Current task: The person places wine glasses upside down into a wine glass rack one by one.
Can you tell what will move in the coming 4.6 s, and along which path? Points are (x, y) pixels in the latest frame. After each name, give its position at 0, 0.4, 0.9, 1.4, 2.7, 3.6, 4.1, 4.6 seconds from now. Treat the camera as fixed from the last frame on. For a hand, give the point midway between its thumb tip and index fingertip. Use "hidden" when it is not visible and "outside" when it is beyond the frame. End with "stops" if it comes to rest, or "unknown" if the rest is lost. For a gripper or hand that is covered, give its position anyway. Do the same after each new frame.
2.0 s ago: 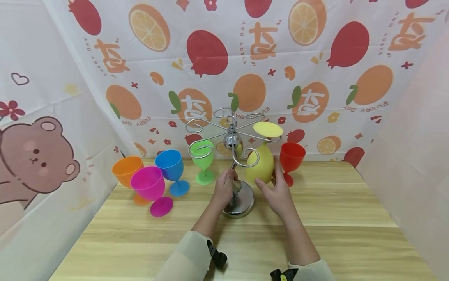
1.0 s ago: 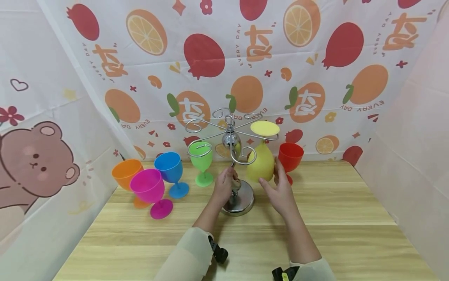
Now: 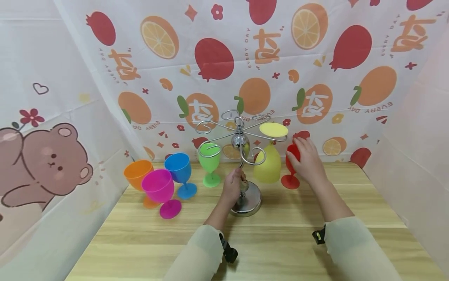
red plastic wine glass: (292, 162) (291, 166) (292, 165) (292, 165) (303, 185) (276, 190) (268, 186) (262, 188)
left hand: (229, 174) (230, 174) (230, 173) (230, 173) (228, 174) (226, 177) (245, 188) (259, 192)
right hand: (279, 146) (275, 146) (276, 147) (277, 147) (292, 163) (272, 170) (273, 165) (269, 166)

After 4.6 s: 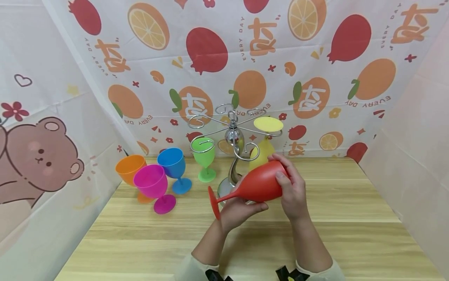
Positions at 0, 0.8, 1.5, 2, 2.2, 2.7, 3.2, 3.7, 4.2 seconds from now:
red plastic wine glass: (255, 187) (252, 183) (248, 183) (248, 187) (249, 188) (256, 181) (259, 175) (257, 172) (255, 171)
left hand: (253, 190) (246, 186) (232, 182) (232, 181) (233, 181) (232, 171) (240, 177) (238, 174) (235, 172)
right hand: (263, 164) (262, 166) (250, 183) (244, 188) (244, 188) (250, 183) (253, 177) stops

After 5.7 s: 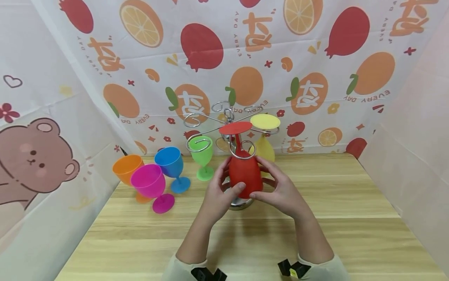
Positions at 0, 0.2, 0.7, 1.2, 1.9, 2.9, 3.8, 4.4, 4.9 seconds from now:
right hand: (241, 176) (238, 176) (234, 177) (232, 180) stops

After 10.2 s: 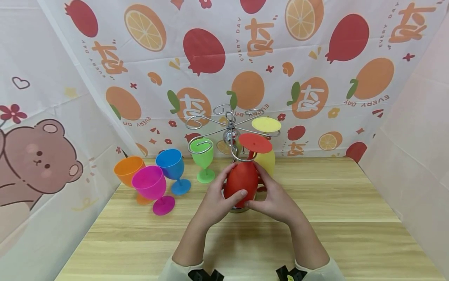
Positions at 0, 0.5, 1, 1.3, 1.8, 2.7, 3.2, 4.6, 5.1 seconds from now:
left hand: (230, 178) (230, 178) (229, 179) (230, 179) (231, 179) (231, 179) (226, 174) (212, 166) (222, 170)
right hand: (235, 182) (234, 183) (234, 184) (234, 184) (235, 183) (236, 181) (237, 181) (240, 172) (234, 160)

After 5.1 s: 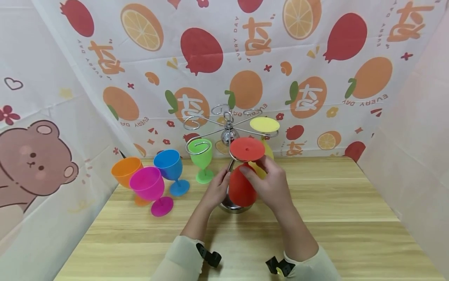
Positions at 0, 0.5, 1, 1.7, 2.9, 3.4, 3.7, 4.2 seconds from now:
red plastic wine glass: (243, 180) (240, 181) (241, 180) (257, 179) (265, 167) stops
left hand: (220, 170) (220, 173) (220, 175) (225, 178) (225, 182) stops
right hand: (232, 161) (227, 157) (228, 156) (247, 158) (263, 146) (269, 147) (275, 166) (220, 176)

